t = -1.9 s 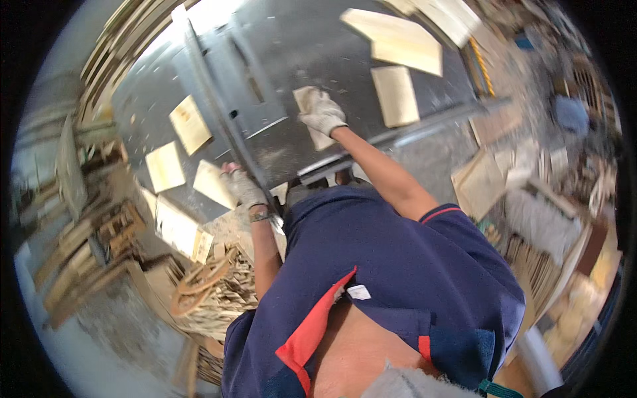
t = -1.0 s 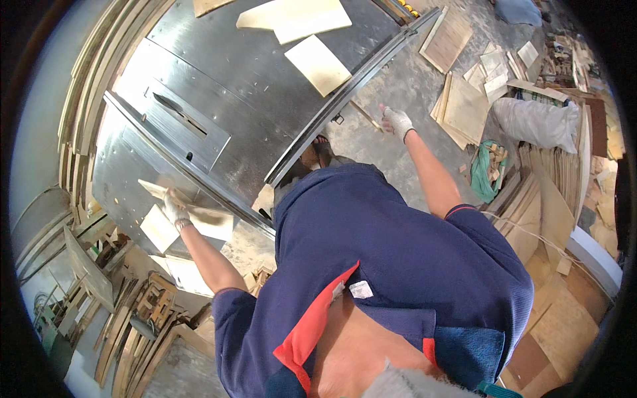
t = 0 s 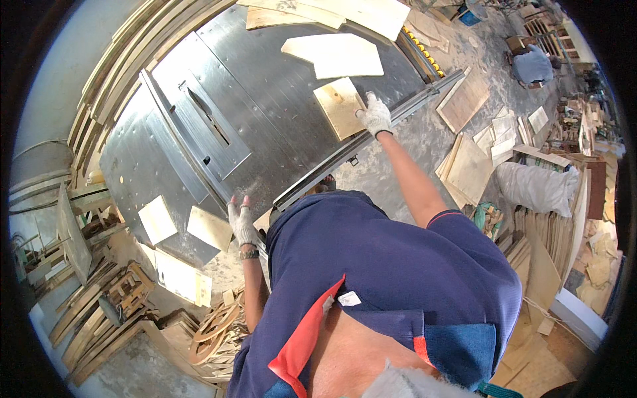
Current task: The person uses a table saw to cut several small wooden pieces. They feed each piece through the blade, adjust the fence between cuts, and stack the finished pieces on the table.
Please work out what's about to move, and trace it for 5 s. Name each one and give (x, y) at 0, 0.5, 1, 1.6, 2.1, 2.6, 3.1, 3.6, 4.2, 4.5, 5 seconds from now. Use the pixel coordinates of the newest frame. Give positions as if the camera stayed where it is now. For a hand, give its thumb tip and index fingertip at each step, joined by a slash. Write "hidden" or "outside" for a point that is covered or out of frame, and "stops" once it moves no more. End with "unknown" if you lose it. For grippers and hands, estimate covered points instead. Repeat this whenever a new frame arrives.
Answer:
small plywood piece with a knot: (342, 106) (341, 100) (337, 54) (335, 58) (326, 56) (324, 63) (328, 54) (328, 49) (327, 56) (355, 89) (356, 97)
wide plywood piece with a band: (157, 220) (157, 220) (157, 220) (157, 220) (157, 220) (157, 220) (157, 220) (164, 214) (165, 228) (198, 215) (269, 165)
long metal saw fence: (191, 159) (185, 152) (186, 150) (194, 150) (194, 154) (198, 169) stops
left hand: (245, 197)/(234, 196) (246, 209)/(238, 208) (246, 213)/(236, 212) (272, 215)/(259, 214) (273, 219)/(260, 217) (260, 212)/(246, 213) (178, 226)/(167, 236) (174, 226)/(149, 227) (165, 247)/(173, 249) (194, 243)/(200, 243) (272, 183)/(274, 177)
right hand: (358, 111)/(369, 93) (338, 128)/(354, 104) (327, 76)/(348, 62) (345, 84)/(343, 63) (337, 82)/(340, 61) (325, 75)/(337, 56) (321, 61)/(340, 46) (303, 52)/(323, 54) (333, 73)/(357, 57) (356, 121)/(371, 102) (292, 176)/(294, 179)

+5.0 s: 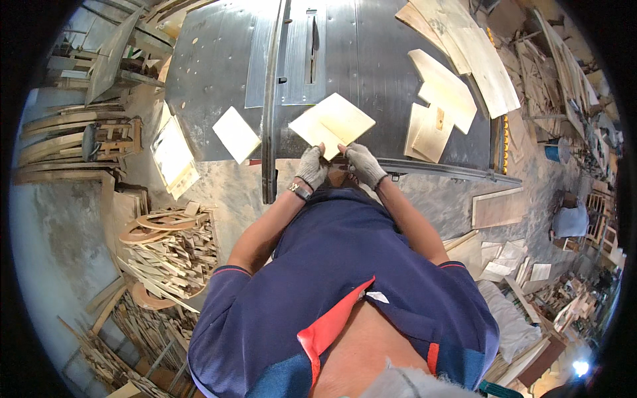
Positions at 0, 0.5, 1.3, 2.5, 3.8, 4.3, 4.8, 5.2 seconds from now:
wide plywood piece with a band: (331, 124) (351, 74) (340, 53) (345, 105) (328, 118) (319, 114) (303, 112) (303, 109)
left hand: (318, 141)/(323, 139) (313, 135)/(322, 137) (303, 128)/(307, 129) (306, 125)/(308, 128) (297, 129)/(302, 125) (296, 137)/(306, 141) (291, 148)/(294, 149) (288, 144)/(283, 131)
right hand: (340, 148)/(338, 152) (371, 91)/(371, 86) (359, 65)/(362, 58) (370, 120)/(371, 113) (359, 132)/(358, 124) (345, 129)/(347, 117) (323, 145)/(329, 122) (323, 144)/(328, 122)

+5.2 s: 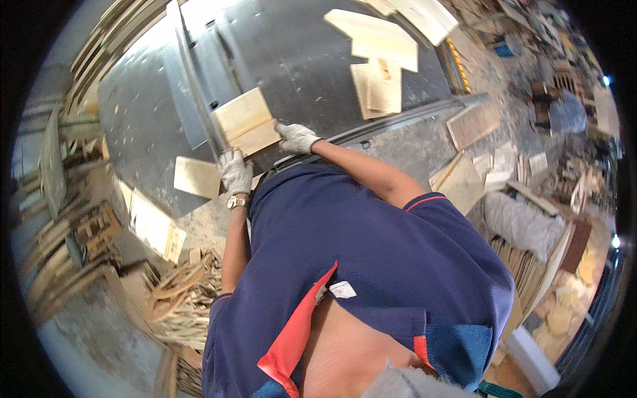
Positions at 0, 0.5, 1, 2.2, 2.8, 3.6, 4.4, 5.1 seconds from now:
small plywood piece with a knot: (384, 85) (385, 81) (262, 116) (251, 130) (379, 81) (374, 85) stops
wide plywood piece with a band: (246, 121) (248, 122) (240, 125) (243, 118) (247, 122) (253, 124) (247, 120) (235, 93)
left hand: (249, 161)/(238, 151) (254, 167)/(242, 151) (252, 169)/(238, 151) (255, 165)/(248, 145) (278, 149)/(267, 136) (249, 148)/(256, 148) (249, 147)/(237, 135) (234, 118)/(224, 107)
right hand: (281, 145)/(277, 120) (367, 94)/(396, 87) (269, 144)/(285, 115) (267, 142)/(268, 139) (348, 101)/(357, 93) (279, 134)/(280, 135) (284, 141)/(278, 120) (302, 115)/(297, 100)

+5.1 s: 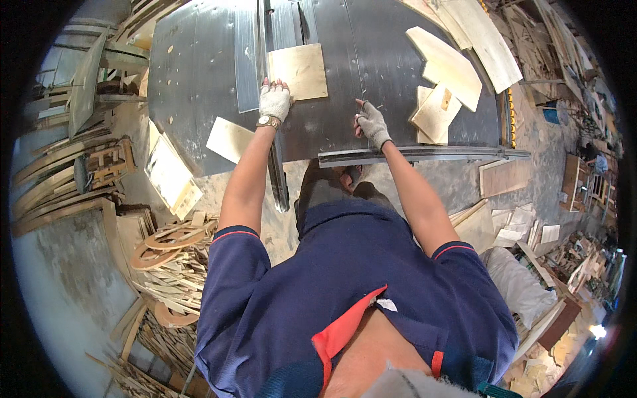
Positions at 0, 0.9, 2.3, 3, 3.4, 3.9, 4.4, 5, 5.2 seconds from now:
wide plywood piece with a band: (298, 73) (295, 52) (282, 19) outside outside outside (253, 55) (421, 95) (431, 106)
narrow plywood offcut: hidden hidden (309, 16) (309, 16) (309, 16) (355, 70) (364, 83) (428, 240) (415, 254)
left hand: (288, 97)/(282, 83) (284, 80)/(279, 65) (278, 42)/(275, 30) outside outside outside (250, 92)/(245, 91) (406, 125)/(401, 119) (411, 136)/(397, 124)
right hand: (357, 117)/(356, 100) (356, 123)/(354, 105) (354, 127)/(355, 111) (338, 5)/(338, 5) (318, 7)/(320, 5) (360, 61)/(359, 52) (359, 100)/(373, 93) (418, 242)/(422, 244) (408, 254)/(410, 256)

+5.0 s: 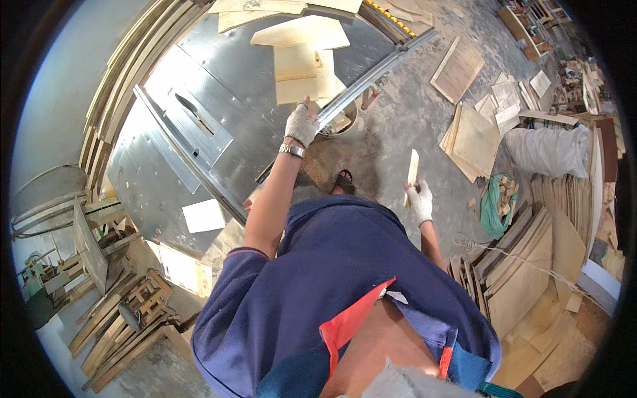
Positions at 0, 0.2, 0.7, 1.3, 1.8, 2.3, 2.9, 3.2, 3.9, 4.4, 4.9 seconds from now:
small plywood piece with a knot: (324, 76) (324, 76) (324, 76) (329, 67) hidden hidden hidden (334, 63) (326, 71) stops
wide plywood piece with a band: (296, 75) (311, 74) (313, 67) (313, 69) (325, 63) (341, 53) (346, 56) (328, 62) (324, 71) stops
large angular plywood board: (302, 34) (302, 34) (302, 34) (302, 34) (302, 34) (302, 34) (302, 34) (302, 34) (299, 40) outside outside
narrow plywood offcut: (411, 176) (416, 197) (371, 141) hidden hidden hidden hidden hidden hidden hidden hidden
left hand: (305, 106)/(302, 105) (315, 110)/(302, 111) (330, 84)/(290, 75) (335, 89)/(303, 75) (301, 91)/(324, 80) (312, 83)/(346, 59) (329, 78)/(343, 75) (338, 90)/(308, 68) (277, 52)/(275, 58) outside/(281, 5) outside
right hand: (405, 185)/(412, 184) (411, 202)/(416, 202) (375, 154)/(387, 145) (368, 119)/(371, 110) (350, 83)/(333, 35) (374, 89)/(329, 36) (373, 94)/(345, 35) (383, 96)/(376, 46) (426, 107)/(447, 88) (484, 111)/(496, 102) (499, 50)/(505, 40)

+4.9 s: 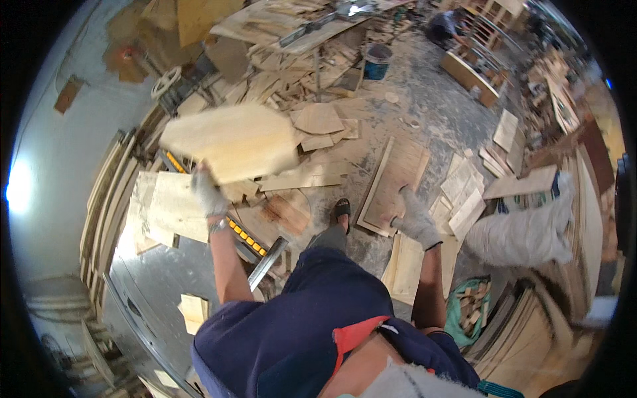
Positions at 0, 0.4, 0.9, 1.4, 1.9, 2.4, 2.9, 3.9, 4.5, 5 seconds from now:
small plywood piece with a knot: (196, 315) (196, 315) (196, 315) (196, 315) (200, 300) (201, 285) (186, 314) (192, 313) (142, 353) (142, 353)
wide plywood piece with a band: (194, 312) (194, 312) (194, 312) (194, 312) (199, 300) (201, 287) (185, 313) (191, 313) (141, 352) (142, 352)
small plain plywood rectangle: (192, 319) (192, 319) (192, 319) (192, 319) (192, 319) (200, 306) (180, 325) (190, 319) (142, 355) (144, 353)
large angular plywood board: (231, 142) (314, 74) (279, 223) (249, 372) outside outside outside outside outside outside
left hand: (204, 167)/(203, 161) (278, 93)/(283, 93) (253, 259)/(254, 248) (274, 367)/(271, 359) outside outside outside outside outside outside
right hand: (385, 220)/(403, 182) (383, 128)/(395, 109) (325, 189)/(315, 201) (268, 327)/(268, 325) (202, 287)/(208, 283) (205, 290)/(213, 278) (196, 310)/(194, 297) (202, 318)/(204, 309) (140, 349)/(144, 344) (187, 383)/(173, 369)

